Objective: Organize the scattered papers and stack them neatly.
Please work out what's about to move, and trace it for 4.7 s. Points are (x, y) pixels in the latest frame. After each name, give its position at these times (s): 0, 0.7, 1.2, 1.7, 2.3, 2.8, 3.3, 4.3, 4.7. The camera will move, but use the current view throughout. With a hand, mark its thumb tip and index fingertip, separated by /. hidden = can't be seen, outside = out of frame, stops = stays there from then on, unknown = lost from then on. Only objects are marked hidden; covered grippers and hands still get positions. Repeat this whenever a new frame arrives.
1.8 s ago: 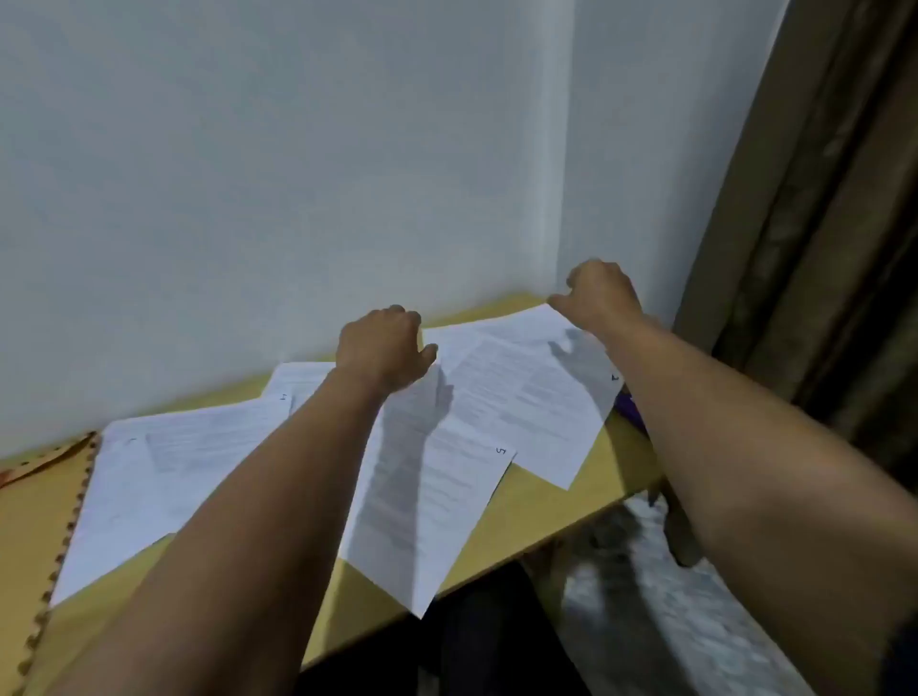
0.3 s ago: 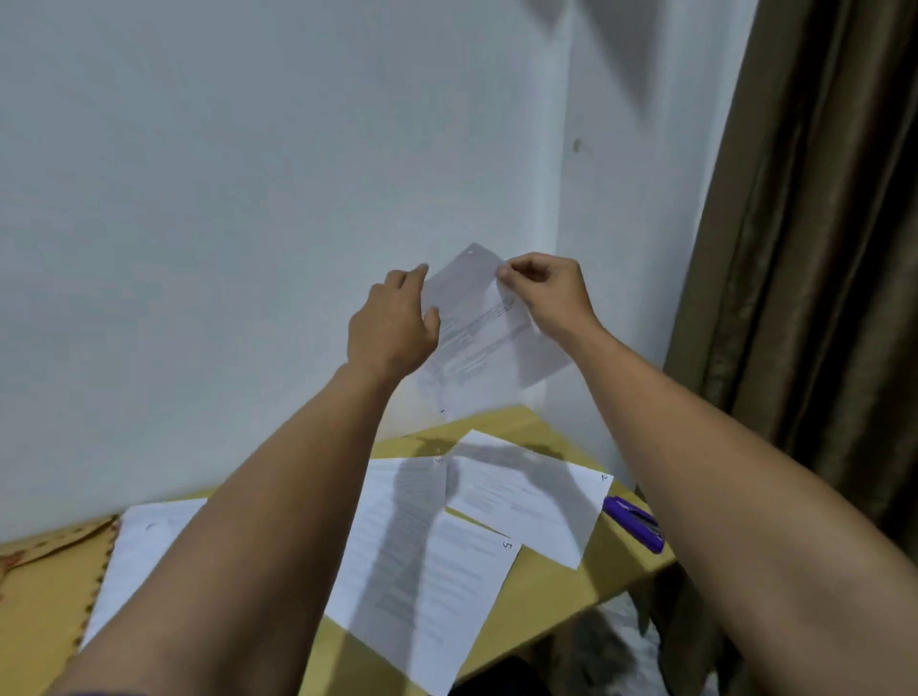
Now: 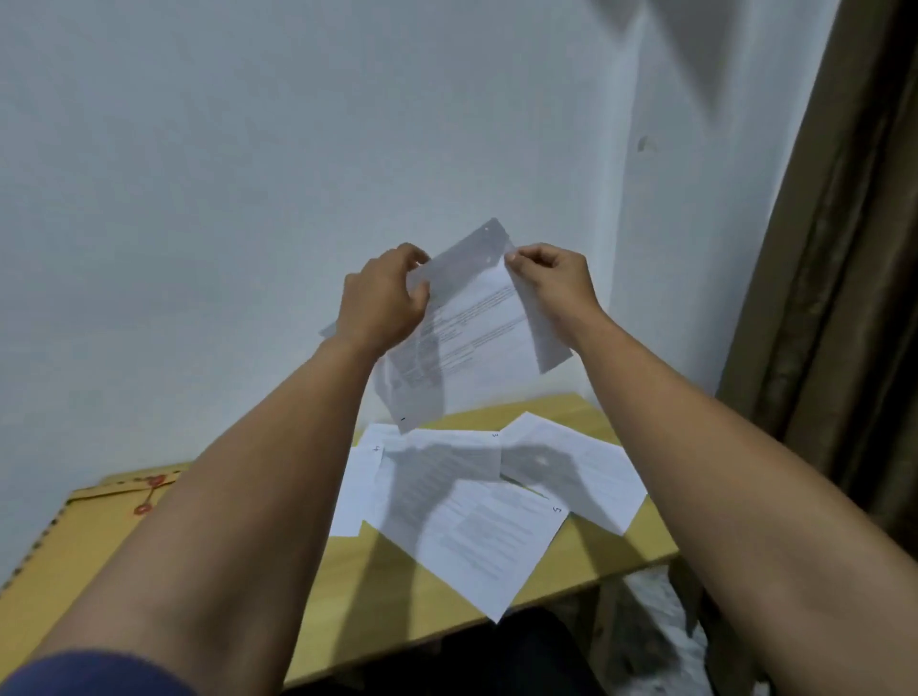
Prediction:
printed sheet numbered 1: (448, 327) (370, 493) (411, 484) (421, 478) (405, 437) (352, 427) (355, 480) (371, 528) (372, 534)
printed sheet numbered 2: (574, 469) (574, 469) (574, 469) (570, 472) (578, 389) (479, 371) hidden hidden hidden
left hand: (424, 283)/(423, 263) (367, 408)/(398, 383) (422, 417)/(449, 398) (433, 415)/(461, 396) (411, 376)/(445, 351) (342, 341)/(385, 304) (369, 380)/(365, 386) (379, 442)/(380, 446) (384, 443)/(391, 437)
right hand: (508, 260)/(507, 269) (455, 421)/(455, 405) (635, 450)/(644, 448) (658, 478)/(660, 470) (574, 324)/(572, 320) (446, 297)/(441, 297) (412, 371)/(409, 369) (424, 430)/(430, 433) (428, 426)/(432, 433)

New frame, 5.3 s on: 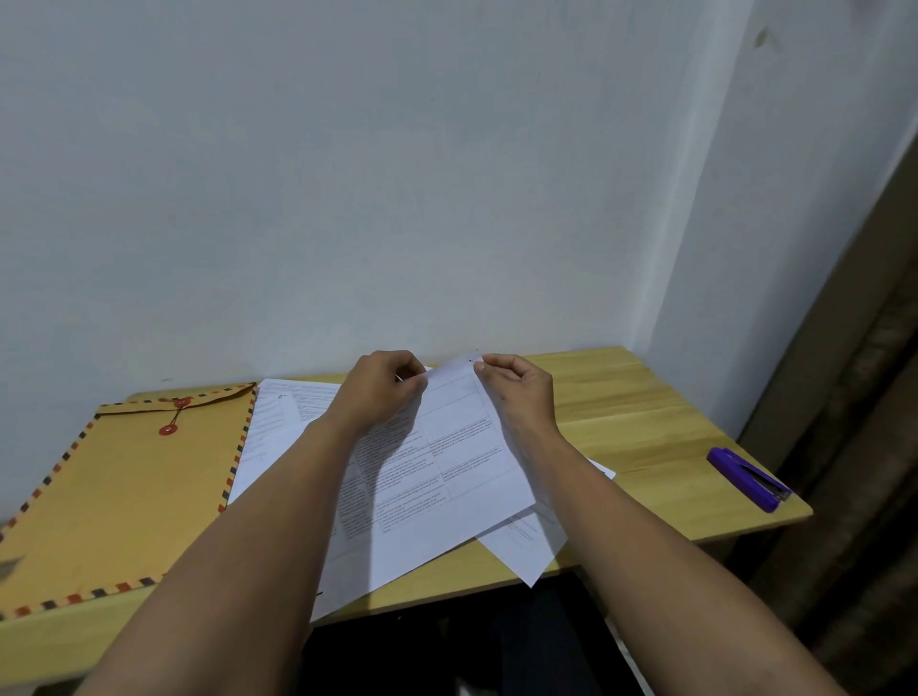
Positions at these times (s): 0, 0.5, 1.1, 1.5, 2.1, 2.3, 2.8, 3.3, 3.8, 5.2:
printed sheet numbered 1: (404, 478) (405, 478) (394, 451) (376, 447) (377, 443) (377, 443) (377, 438) (402, 434) (409, 431) (417, 374)
printed sheet numbered 3: (530, 396) (530, 396) (530, 396) (530, 396) (530, 396) (530, 396) (530, 396) (530, 396) (506, 391) (557, 340)
left hand: (423, 379)/(423, 384) (423, 379)/(426, 383) (400, 352)/(408, 344) (387, 345)/(397, 338) (381, 345)/(398, 339) (382, 345)/(397, 347) (383, 346)/(402, 334) (403, 365)/(428, 353) (416, 373)/(430, 353) (411, 282)/(440, 250)
right hand: (474, 369)/(481, 365) (478, 367)/(482, 369) (473, 380)/(472, 355) (469, 390)/(462, 360) (475, 391)/(467, 360) (475, 393)/(466, 361) (478, 391)/(470, 363) (517, 396)/(541, 378) (520, 403)/(548, 390) (511, 228)/(500, 233)

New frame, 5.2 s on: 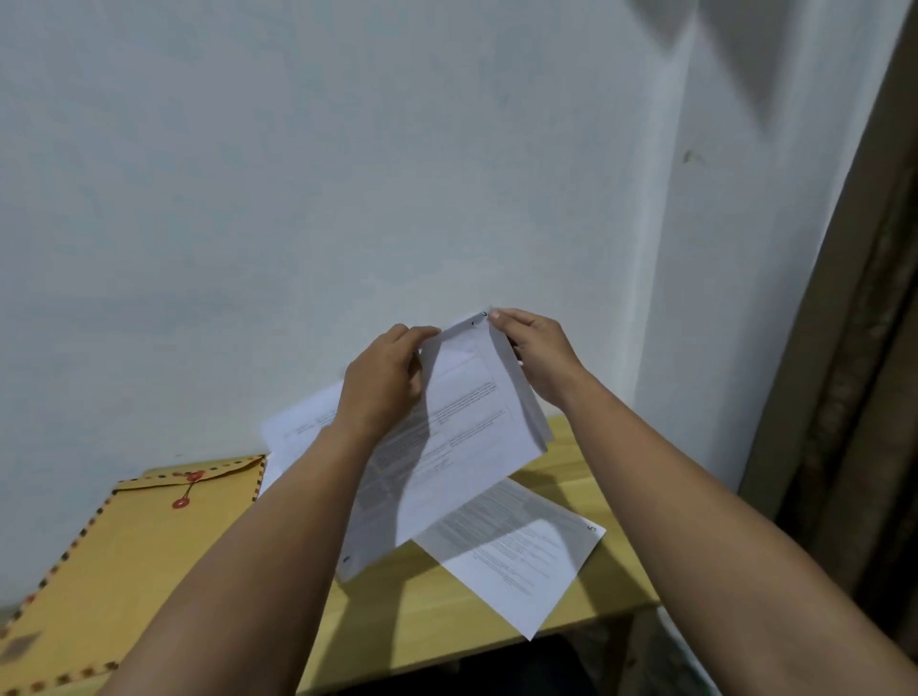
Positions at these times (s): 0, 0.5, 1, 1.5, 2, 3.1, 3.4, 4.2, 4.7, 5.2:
printed sheet numbered 1: (416, 438) (403, 479) (400, 487) (403, 488) (391, 500) (387, 502) (376, 486) (370, 486) (363, 470) (364, 471)
left hand: (410, 359)/(434, 333) (412, 407)/(435, 386) (409, 411)/(428, 393) (405, 411)/(402, 417) (406, 420)/(402, 424) (403, 419)/(406, 420) (392, 409)/(404, 403) (390, 418)/(415, 393) (387, 411)/(408, 390) (380, 413)/(415, 383)
right hand: (491, 313)/(482, 317) (485, 377)/(472, 382) (468, 393)/(460, 395) (465, 397)/(458, 393) (467, 406)/(467, 391) (469, 412)/(470, 401) (465, 421)/(459, 393) (465, 412)/(456, 392) (457, 419)/(456, 393) (458, 420)/(456, 393)

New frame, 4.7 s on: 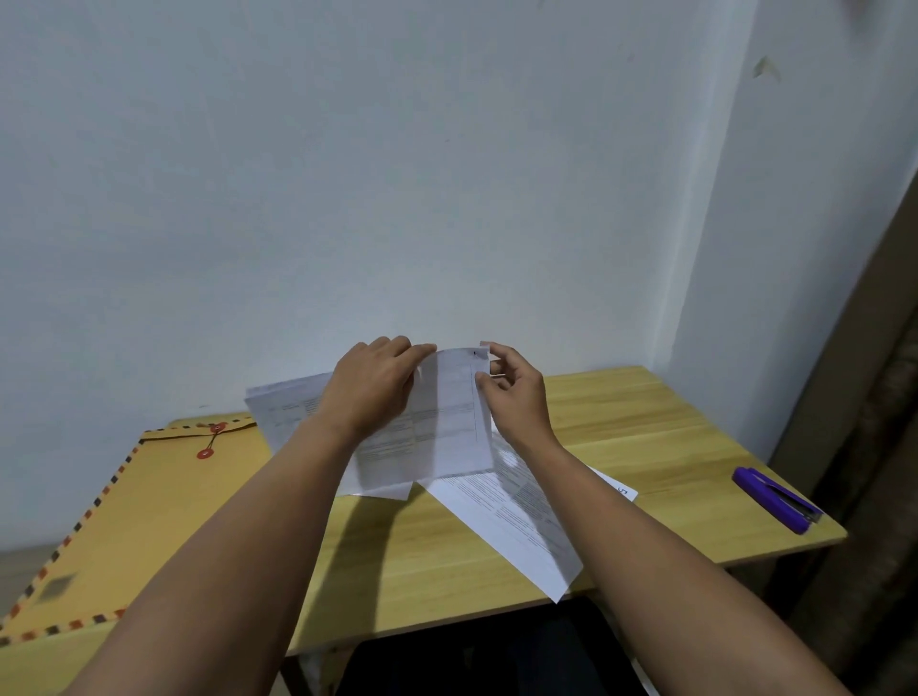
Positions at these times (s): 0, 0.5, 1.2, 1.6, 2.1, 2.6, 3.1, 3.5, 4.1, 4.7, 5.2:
printed sheet numbered 1: (380, 428) (382, 430) (326, 498) (322, 518) (308, 518) (305, 512) (308, 466) (350, 414) (391, 440) (389, 452) (393, 451)
printed sheet numbered 4: (387, 491) (387, 491) (387, 491) (387, 491) (387, 491) (327, 387) (347, 324) (460, 333) hidden hidden hidden
left hand: (405, 366)/(427, 345) (398, 369)/(435, 336) (327, 406)/(353, 399) (307, 450)/(313, 450) (296, 450)/(311, 443) (296, 443)/(323, 419) (300, 397)/(330, 363) (331, 342)/(366, 300) (384, 366)/(416, 331) (380, 382)/(411, 348) (386, 376)/(395, 362)
right hand: (480, 376)/(479, 349) (482, 377)/(479, 348) (424, 424)/(409, 393) (415, 434)/(408, 415) (415, 427)/(436, 419) (402, 383)/(403, 385) (433, 282)/(426, 278) (459, 261)/(456, 263) (479, 329)/(464, 336) (462, 361)/(456, 355) (465, 363)/(459, 358)

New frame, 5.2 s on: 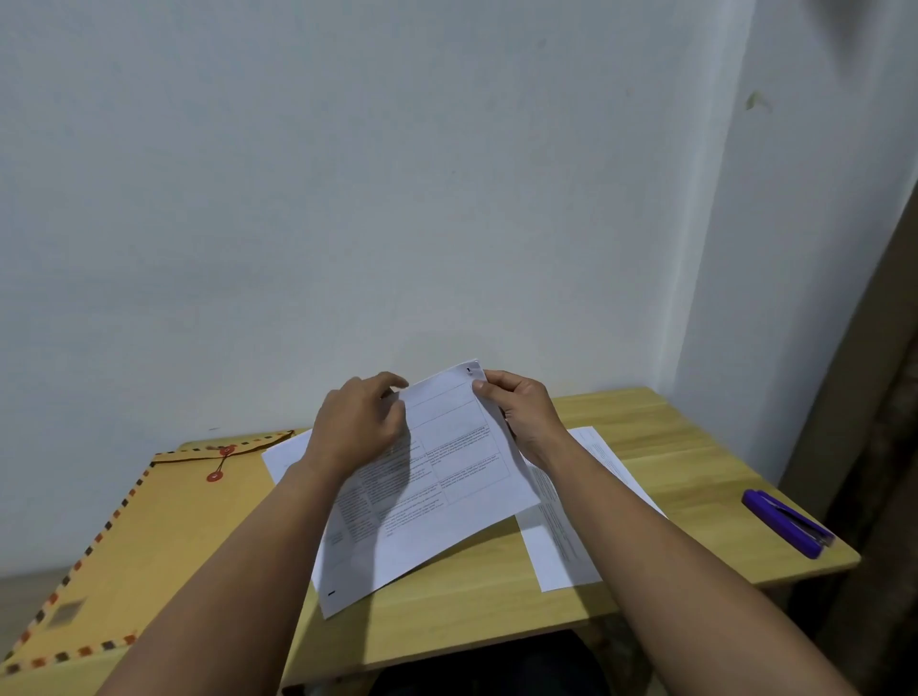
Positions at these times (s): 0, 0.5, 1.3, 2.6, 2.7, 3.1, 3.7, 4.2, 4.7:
printed sheet numbered 1: (404, 474) (386, 432) (389, 456) (420, 483) (424, 480) (422, 475) (438, 482) (445, 484) (445, 487)
printed sheet numbered 5: (567, 517) (567, 517) (567, 517) (588, 507) (588, 507) (562, 511) (553, 461) hidden hidden
left hand: (398, 399)/(406, 385) (385, 361)/(398, 359) (380, 379)/(411, 353) (416, 405)/(446, 382) (417, 403)/(447, 380) (420, 402)/(448, 378) (417, 413)/(455, 385) (417, 412)/(453, 384) (428, 403)/(444, 378)
right hand: (475, 386)/(468, 380) (478, 391)/(466, 387) (478, 412)/(476, 378) (630, 545)/(659, 508) (639, 544)/(647, 509) (592, 447)/(590, 437) (526, 386)/(512, 390) (516, 390)/(500, 399) (507, 400)/(493, 395)

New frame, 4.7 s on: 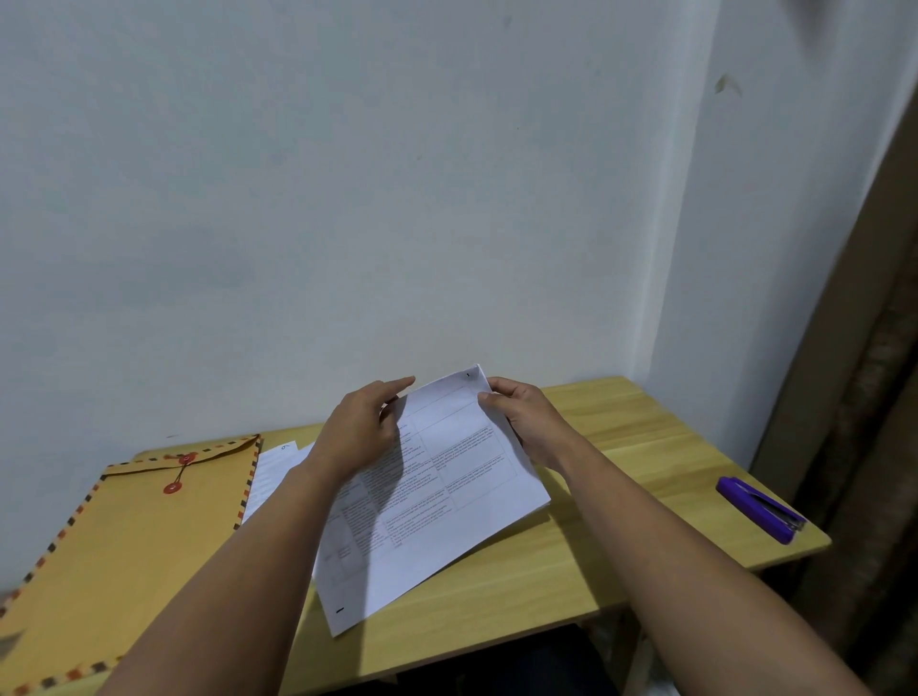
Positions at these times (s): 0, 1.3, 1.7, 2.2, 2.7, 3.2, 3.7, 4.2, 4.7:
printed sheet numbered 1: (416, 491) (412, 462) (408, 451) (416, 441) (407, 450) (403, 441) (283, 483) (185, 565) (175, 567)
left hand: (397, 403)/(413, 377) (405, 392)/(424, 375) (404, 389)/(437, 368) (418, 372)/(445, 354) (413, 379)/(443, 358) (399, 380)/(439, 351) (264, 386)/(294, 362) (152, 494)/(185, 461) (138, 509)/(176, 471)
right hand: (479, 398)/(465, 393) (503, 370)/(491, 376) (511, 383)/(501, 385) (514, 371)/(507, 371) (506, 406)/(495, 401) (505, 409)/(493, 399) (379, 400)/(373, 366) (314, 459)/(327, 448) (306, 471)/(340, 445)

